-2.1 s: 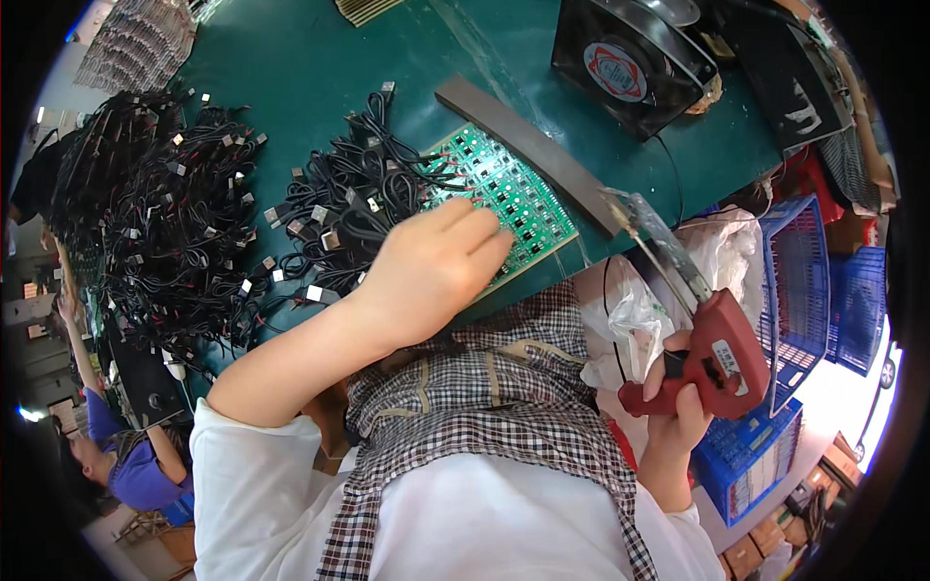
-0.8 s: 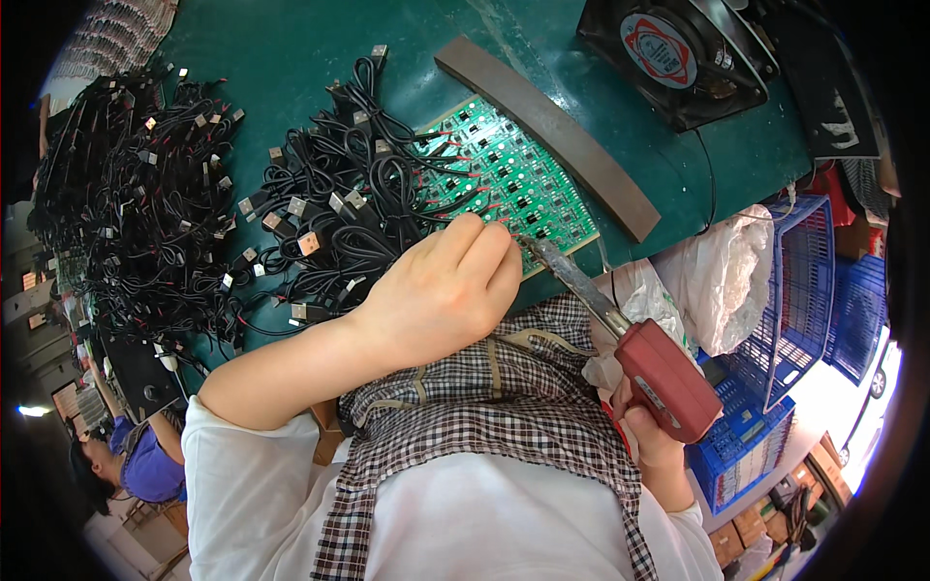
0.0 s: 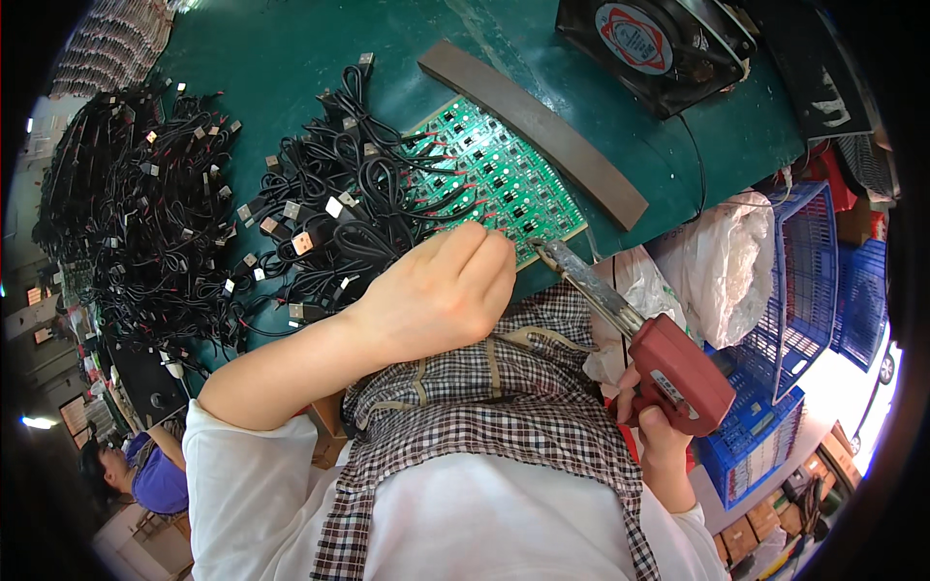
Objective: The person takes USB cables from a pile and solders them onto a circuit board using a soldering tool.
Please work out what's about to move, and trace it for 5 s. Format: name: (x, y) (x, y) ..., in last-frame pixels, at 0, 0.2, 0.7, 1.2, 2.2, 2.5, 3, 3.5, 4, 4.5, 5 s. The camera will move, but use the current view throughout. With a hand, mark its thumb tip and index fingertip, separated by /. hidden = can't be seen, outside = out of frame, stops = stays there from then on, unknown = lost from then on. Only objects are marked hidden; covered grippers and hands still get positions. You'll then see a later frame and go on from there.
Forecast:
red soldering gun: (666, 360) (661, 360) (669, 361) (691, 335) (684, 323) (686, 319) (703, 301) (710, 358) (682, 375) (664, 366) (653, 367)
black USB cable: hidden hidden hidden hidden (167, 183) (115, 172) (155, 152) (387, 322) (389, 294) stops
left hand: (476, 281)/(501, 248) (478, 280)/(503, 248) (480, 280)/(504, 248) (486, 261)/(483, 243) (144, 165)/(143, 160) (100, 134)/(102, 121) (191, 66)/(187, 53) (484, 297)/(500, 277) (478, 290)/(508, 260) stops
right hand: (641, 421)/(649, 344) (627, 418)/(643, 343) (637, 418)/(647, 339) (678, 386)/(685, 330) (666, 376)/(678, 328) (663, 367)/(677, 320) (680, 343)/(693, 294) (690, 399)/(707, 342) (659, 432)/(664, 352) (628, 429)/(647, 347) (611, 424)/(640, 346)

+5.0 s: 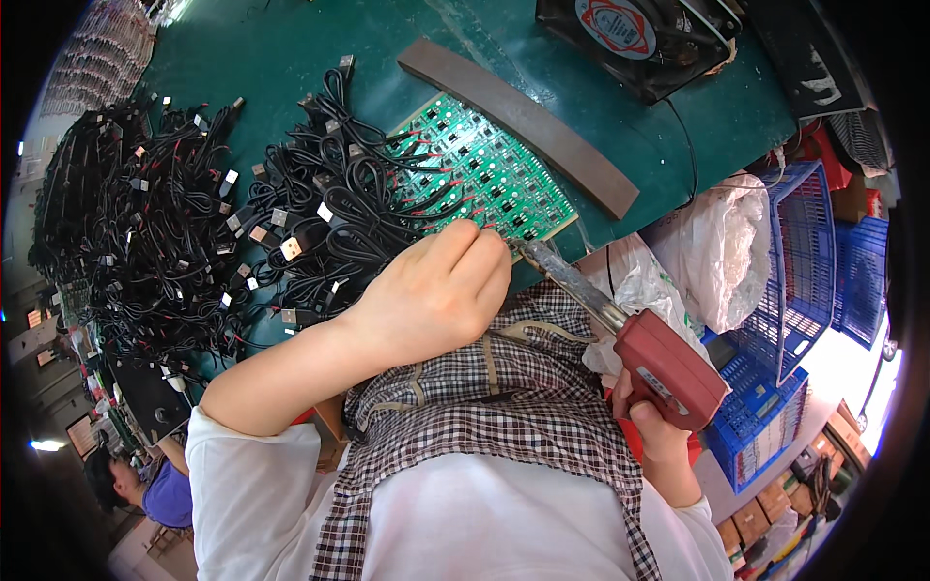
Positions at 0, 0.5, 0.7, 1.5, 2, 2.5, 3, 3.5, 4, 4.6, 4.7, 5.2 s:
red soldering gun: (654, 354) (673, 358) (674, 358) (652, 357) (672, 353) (702, 342) (703, 350) (713, 341) (617, 255) (550, 182) (550, 183) (674, 336)
green circuit board panel: (482, 174) (482, 174) (482, 174) (482, 174) (482, 174) (482, 174) (482, 174) (482, 174) (465, 188) (429, 251) stops
bunch of black USB cables: (327, 208) (327, 208) (327, 208) (327, 208) (327, 208) (322, 232) (330, 249) (352, 253) (347, 237) (316, 273) stops
black USB cable: (378, 290) (376, 288) (373, 286) (370, 288) (368, 290) (368, 317) (369, 345) hidden hidden hidden hidden hidden
black USB cable: hidden hidden hidden hidden hidden hidden hidden hidden hidden hidden (163, 163) (136, 170)
right hand: (615, 414)/(639, 334) (643, 416)/(653, 336) (653, 415)/(655, 335) (622, 417)/(639, 345) (653, 413)/(653, 334) (683, 396)/(691, 327) (681, 399)/(696, 329) (660, 372)/(692, 319) (635, 267)/(637, 230) (596, 199)/(564, 152) (593, 209)/(569, 156) (652, 352)/(697, 325)

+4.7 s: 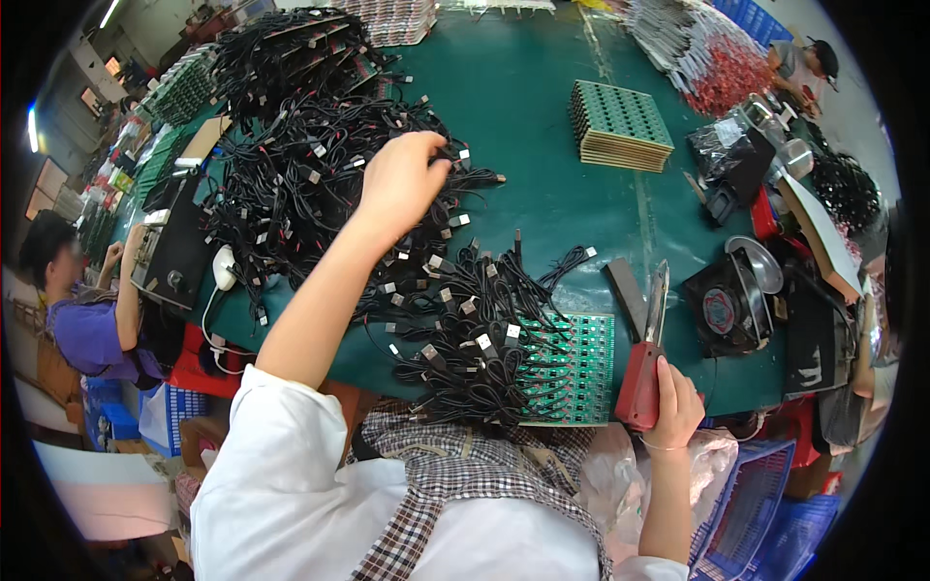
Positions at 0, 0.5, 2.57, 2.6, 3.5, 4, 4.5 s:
red soldering gun: (641, 370) (659, 483) (682, 394) (682, 386) (692, 396) (667, 429) (656, 424)
green circuit board panel: (562, 367) (562, 367) (565, 389) (566, 388) (559, 373) stops
black USB cable: (440, 157) (411, 130) (542, 333) (540, 335) (542, 238) (510, 298) (507, 299)
left hand: (451, 172)/(445, 153) (449, 102)/(451, 93) (618, 348)/(615, 348) (616, 358)/(612, 358) (614, 233)/(618, 227) (588, 320)/(586, 312) (585, 321)/(584, 313)
right hand: (650, 396)/(663, 361) (638, 492)/(677, 478) (616, 431)/(659, 385) (617, 419)/(663, 372) (636, 416)/(663, 384) (634, 446)/(649, 422) (627, 440)/(642, 414)

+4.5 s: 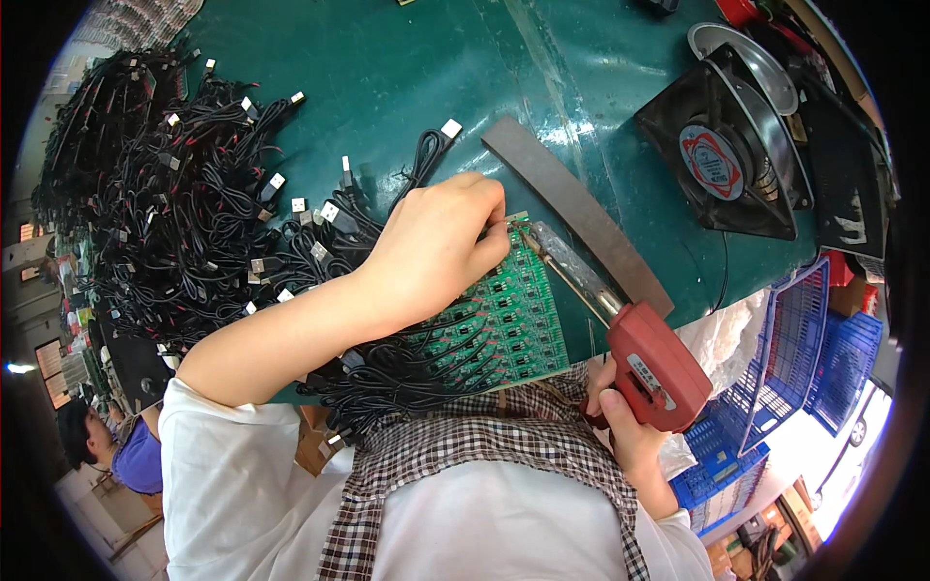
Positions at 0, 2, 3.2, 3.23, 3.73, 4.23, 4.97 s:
red soldering gun: (644, 352) (635, 361) (677, 352) (676, 353) (683, 364) (676, 379) (663, 373)
black USB cable: hidden hidden (220, 151) (224, 153) (164, 177) (447, 158) (450, 162)
left hand: (493, 229)/(486, 220) (497, 237)/(498, 226) (244, 157)/(216, 150) (242, 165)/(214, 156) (134, 131)/(142, 125) (464, 265)/(495, 242) (475, 274)/(501, 250)
right hand: (600, 391)/(623, 332) (595, 402)/(612, 354) (642, 391)/(670, 348) (641, 392)/(669, 347) (639, 401)/(659, 359) (636, 416)/(662, 361) (622, 416)/(642, 351)

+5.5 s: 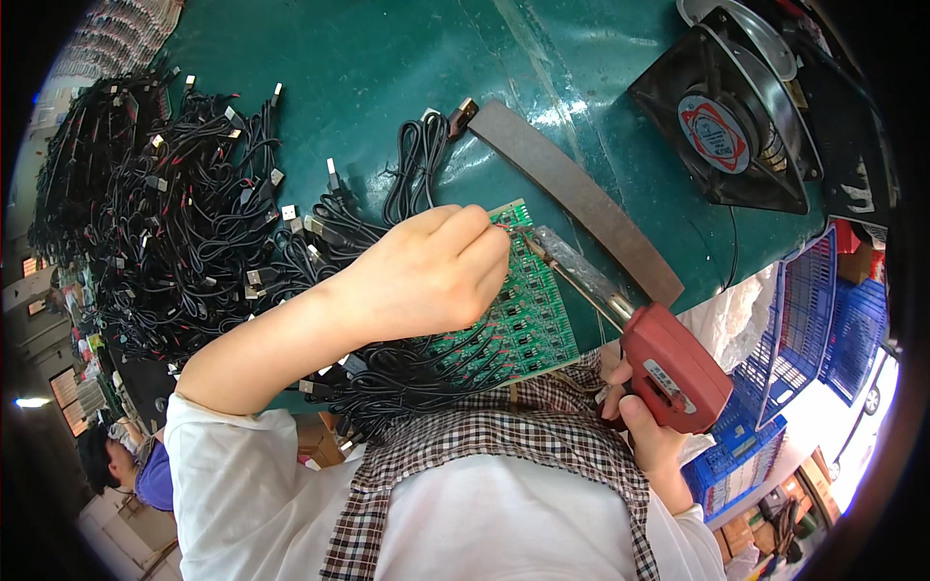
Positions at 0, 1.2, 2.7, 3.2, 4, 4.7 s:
red soldering gun: (660, 353) (648, 351) (673, 373) (655, 364) (672, 361) (683, 362)
left hand: (477, 261)/(494, 242) (470, 264)/(492, 240) (472, 269)/(499, 241) (473, 273)/(504, 245) (479, 276)/(505, 246) (269, 141)/(270, 133)
right hand: (620, 402)/(637, 339) (604, 403)/(618, 355) (636, 420)/(652, 349) (625, 412)/(630, 353) (636, 404)/(640, 359) (650, 399)/(671, 349)

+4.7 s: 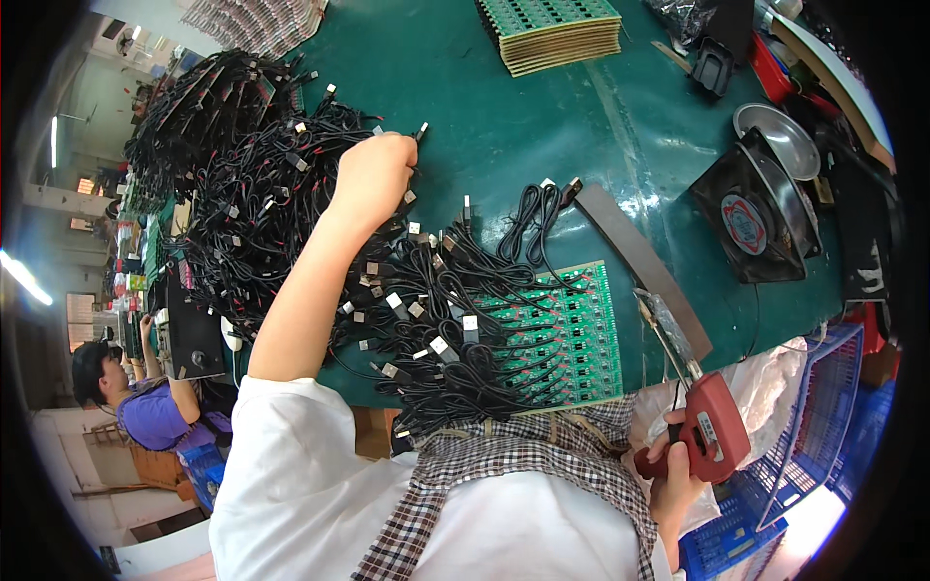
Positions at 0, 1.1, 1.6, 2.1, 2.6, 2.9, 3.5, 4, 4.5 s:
red soldering gun: (708, 414) (711, 418) (707, 419) (688, 415) (682, 417) (678, 417) (690, 416) (685, 422) (672, 427)
black USB cable: (389, 163) (490, 252) (482, 276) (475, 274) (475, 268) (476, 267) (474, 266) stops
left hand: (403, 166)/(405, 160) (542, 225)/(556, 211) (554, 311)/(582, 298) (556, 311)/(581, 299) (555, 314)/(585, 301) (556, 313)/(584, 300) (556, 313)/(583, 300) (558, 318)/(579, 309) (559, 322)/(579, 314)
right hand: (677, 441)/(698, 405) (681, 445)/(700, 407) (677, 449)/(693, 407) (651, 451)/(668, 406) (640, 458)/(666, 404) (638, 457)/(663, 403) (647, 454)/(670, 404) (646, 461)/(668, 414) (629, 467)/(656, 418)

